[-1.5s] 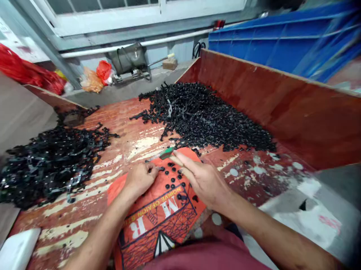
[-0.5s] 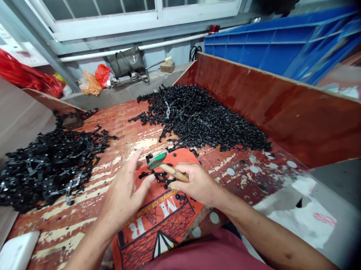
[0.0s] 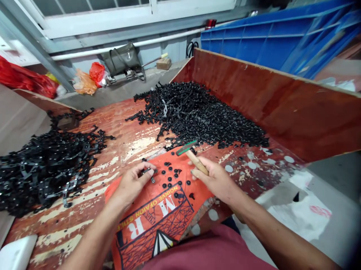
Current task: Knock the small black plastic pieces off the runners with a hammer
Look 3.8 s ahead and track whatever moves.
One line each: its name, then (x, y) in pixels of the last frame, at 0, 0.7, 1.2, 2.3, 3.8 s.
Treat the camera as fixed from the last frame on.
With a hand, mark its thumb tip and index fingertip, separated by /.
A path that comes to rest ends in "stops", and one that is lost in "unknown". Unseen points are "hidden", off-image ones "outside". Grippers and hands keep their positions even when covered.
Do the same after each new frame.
green-headed hammer with wooden handle: (193, 158) (189, 169) (171, 173) (189, 179) (179, 179)
black plastic runner: (148, 172) (155, 172) (154, 173) (155, 190) (155, 189)
left hand: (155, 170)/(155, 170) (163, 169)/(162, 171) (162, 169)/(157, 171) (163, 184)/(152, 182) (163, 184)/(153, 183)
right hand: (192, 171)/(188, 166) (195, 177)/(187, 171) (181, 178)/(169, 163) (195, 185)/(183, 172) (186, 189)/(173, 172)

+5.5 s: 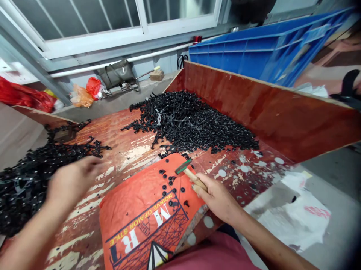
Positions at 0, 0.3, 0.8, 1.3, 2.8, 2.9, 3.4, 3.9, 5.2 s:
green-headed hammer with wooden handle: (191, 175) (172, 167) (166, 156) (148, 171) (158, 175) (157, 174) (173, 155) (167, 166) (169, 177)
black plastic runner: hidden hidden hidden hidden (146, 129) (144, 128) (140, 162) (158, 204) (154, 208)
left hand: (103, 169)/(100, 167) (166, 177)/(168, 178) (154, 175)/(155, 172) (133, 180)/(134, 183) (145, 128)/(144, 129) (146, 128)/(143, 129) (140, 150)/(134, 153) (149, 191)/(143, 189) (150, 199)/(152, 201)
right hand: (196, 186)/(196, 189) (178, 177)/(181, 180) (172, 165)/(176, 169) (156, 177)/(158, 177) (166, 178)/(165, 177) (165, 178)/(164, 177) (174, 161)/(176, 167) (165, 180)/(166, 181) (163, 190)/(161, 191)

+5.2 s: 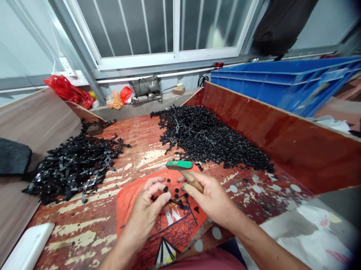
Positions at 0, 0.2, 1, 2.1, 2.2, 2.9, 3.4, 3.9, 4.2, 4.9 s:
green-headed hammer with wooden handle: (188, 177) (175, 193) (165, 175) (178, 182) (174, 181) (165, 175) (157, 184) (160, 172) (157, 178) (173, 173)
black plastic runner: (174, 201) (174, 214) (180, 206) (144, 184) (145, 184) (143, 183) (142, 184) (142, 185) (143, 186) (145, 189)
left hand: (172, 192)/(171, 196) (179, 205)/(179, 209) (178, 213)/(183, 202) (150, 182)/(145, 188) (150, 181)/(145, 188) (145, 179)/(142, 186) (149, 181)/(146, 188) (146, 181)/(143, 186) (146, 181)/(143, 187) (143, 186)/(142, 189)
right hand: (183, 187)/(181, 188) (176, 201)/(178, 203) (168, 188)/(176, 188) (182, 189)/(175, 185) (178, 187)/(169, 178) (170, 179)/(161, 169) (164, 188)/(155, 178) (165, 180)/(155, 167) (163, 184)/(153, 173) (179, 180)/(174, 177)

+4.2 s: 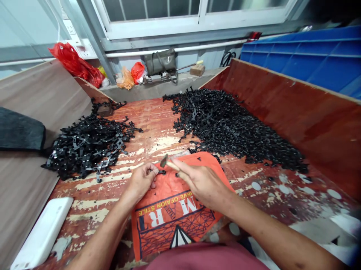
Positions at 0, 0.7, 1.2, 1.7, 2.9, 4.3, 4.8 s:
green-headed hammer with wooden handle: (174, 167) (191, 164) (193, 162) (205, 171) (195, 165) (220, 176) (214, 175)
black plastic runner: (156, 173) (160, 177) (167, 182) (171, 181) (176, 182) hidden (177, 178)
left hand: (160, 169)/(156, 173) (157, 173)/(156, 176) (169, 173)/(167, 185) (175, 172)/(167, 185) (177, 176)/(175, 185) unknown
right hand: (180, 175)/(169, 162) (198, 172)/(191, 167) (199, 169)/(193, 167) (211, 176)/(198, 165) (197, 176)/(187, 162) (225, 188)/(216, 176) (222, 182)/(209, 171)

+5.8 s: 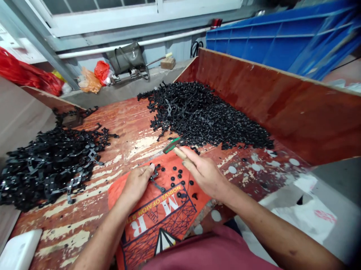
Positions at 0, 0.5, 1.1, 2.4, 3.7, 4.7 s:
green-headed hammer with wooden handle: (180, 154) (183, 161) (174, 168) (181, 158) (181, 152) (157, 168)
black plastic runner: (156, 180) (157, 182) (157, 181) (158, 181) hidden (140, 204)
right hand: (185, 162)/(175, 148) (189, 167)/(179, 155) (183, 174)/(171, 158) (186, 165)/(176, 154) (183, 162)/(174, 149) (157, 188)/(157, 185)

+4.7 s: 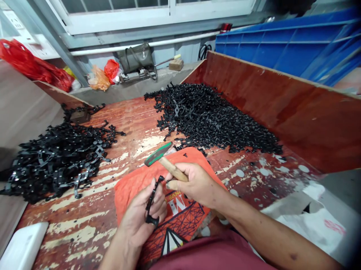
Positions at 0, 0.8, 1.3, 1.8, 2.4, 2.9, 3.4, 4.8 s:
green-headed hammer with wooden handle: (169, 166) (157, 173) (161, 173) (177, 176) (178, 177) (178, 183) (184, 170) (155, 175)
black plastic runner: (152, 200) (155, 197) (159, 196) (158, 194) (158, 196) (158, 196) (159, 195) (135, 216)
left hand: (157, 182)/(156, 202) (159, 179)/(155, 192) (164, 178)/(159, 189) (164, 177)/(161, 189) (163, 180)/(159, 192) (162, 178)/(161, 190) (162, 178)/(162, 187) (136, 197)/(139, 204)
right hand: (169, 185)/(169, 183) (164, 179)/(167, 184) (170, 177)/(171, 178) (186, 184)/(172, 170) (186, 185)/(173, 171) (191, 190)/(177, 174) (192, 180)/(179, 164) (167, 176)/(165, 177)

